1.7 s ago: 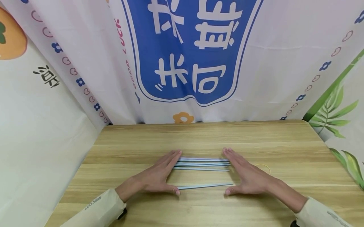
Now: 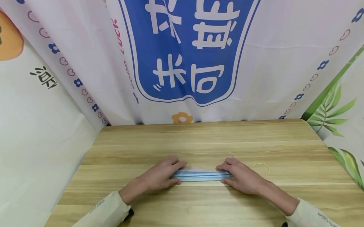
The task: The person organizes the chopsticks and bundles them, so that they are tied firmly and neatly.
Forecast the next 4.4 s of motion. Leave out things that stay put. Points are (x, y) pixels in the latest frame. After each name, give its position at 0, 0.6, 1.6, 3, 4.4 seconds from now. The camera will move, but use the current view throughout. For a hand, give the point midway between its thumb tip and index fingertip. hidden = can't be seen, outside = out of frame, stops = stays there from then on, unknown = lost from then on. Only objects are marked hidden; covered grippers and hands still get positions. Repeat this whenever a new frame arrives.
bunch of light blue chopsticks: (200, 176) (201, 177) (201, 178) (202, 180) (207, 167)
right hand: (213, 173) (213, 176) (214, 179) (214, 182) (219, 170)

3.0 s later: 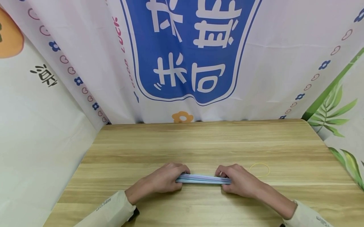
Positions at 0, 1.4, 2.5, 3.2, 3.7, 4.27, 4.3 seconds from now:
bunch of light blue chopsticks: (202, 180) (207, 166) (208, 164) (205, 160) (206, 160) (207, 157) (207, 156)
left hand: (181, 178) (186, 170) (191, 168) (184, 162) (188, 163) (187, 159) (187, 158)
right hand: (214, 181) (219, 170) (217, 166) (213, 162) (214, 162) (215, 160) (216, 159)

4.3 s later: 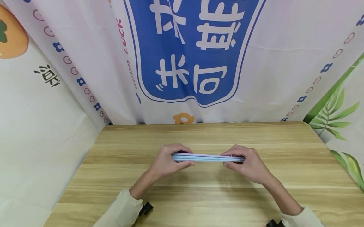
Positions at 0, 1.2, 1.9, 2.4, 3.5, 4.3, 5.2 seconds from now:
right hand: (217, 161) (219, 158) (218, 160) (217, 161) (222, 157) (235, 146) (231, 146)

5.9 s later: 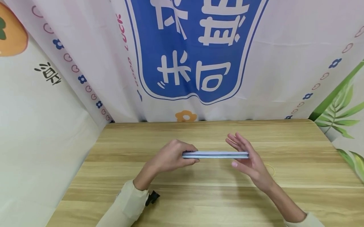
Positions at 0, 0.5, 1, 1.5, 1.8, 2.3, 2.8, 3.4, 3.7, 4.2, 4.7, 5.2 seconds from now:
yellow rubber band: (267, 171) (267, 171) (267, 171) (267, 171) (267, 171) (264, 172) (264, 172) (266, 173) (268, 174) (265, 168) (261, 160) (254, 157)
right hand: (229, 147) (239, 151) (253, 160) (254, 164) (253, 164) (253, 165) (251, 165) (253, 164) (255, 163) (256, 154) (251, 149) (244, 146)

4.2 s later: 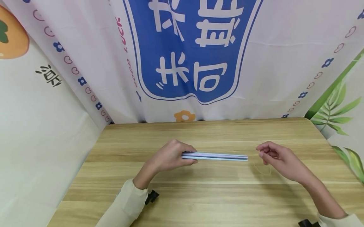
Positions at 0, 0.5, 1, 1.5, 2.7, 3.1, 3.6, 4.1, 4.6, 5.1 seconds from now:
bunch of light blue chopsticks: (213, 156) (215, 157) (216, 156) (214, 152) (207, 139) (206, 139) (206, 140) (206, 136) (209, 144) (211, 152)
yellow rubber band: (262, 165) (258, 158) (251, 154) (244, 153) (235, 151) (232, 153) (227, 156) (233, 154) (244, 152) (241, 156)
left hand: (192, 161) (193, 161) (196, 160) (194, 158) (186, 147) (185, 146) (186, 148) (187, 144) (188, 149) (189, 155)
right hand: (253, 152) (249, 147) (242, 144) (237, 148) (229, 151) (224, 159) (216, 160) (223, 151) (233, 141) (227, 153)

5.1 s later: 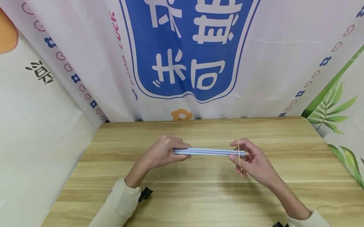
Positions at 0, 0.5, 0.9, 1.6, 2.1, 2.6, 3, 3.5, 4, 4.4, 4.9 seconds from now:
bunch of light blue chopsticks: (209, 151) (208, 148) (208, 147) (205, 142) (201, 137) (200, 137) (200, 133) (204, 139) (206, 148) stops
yellow rubber band: (239, 156) (236, 154) (235, 153) (232, 149) (228, 149) (225, 151) (231, 151) (237, 153) (240, 153) (235, 153) (234, 148)
left hand: (186, 154) (187, 152) (187, 151) (184, 147) (181, 144) (181, 144) (181, 141) (183, 145) (184, 151) stops
right hand: (225, 152) (229, 150) (229, 147) (229, 148) (223, 156) (215, 156) (222, 150) (229, 142) (227, 147) stops

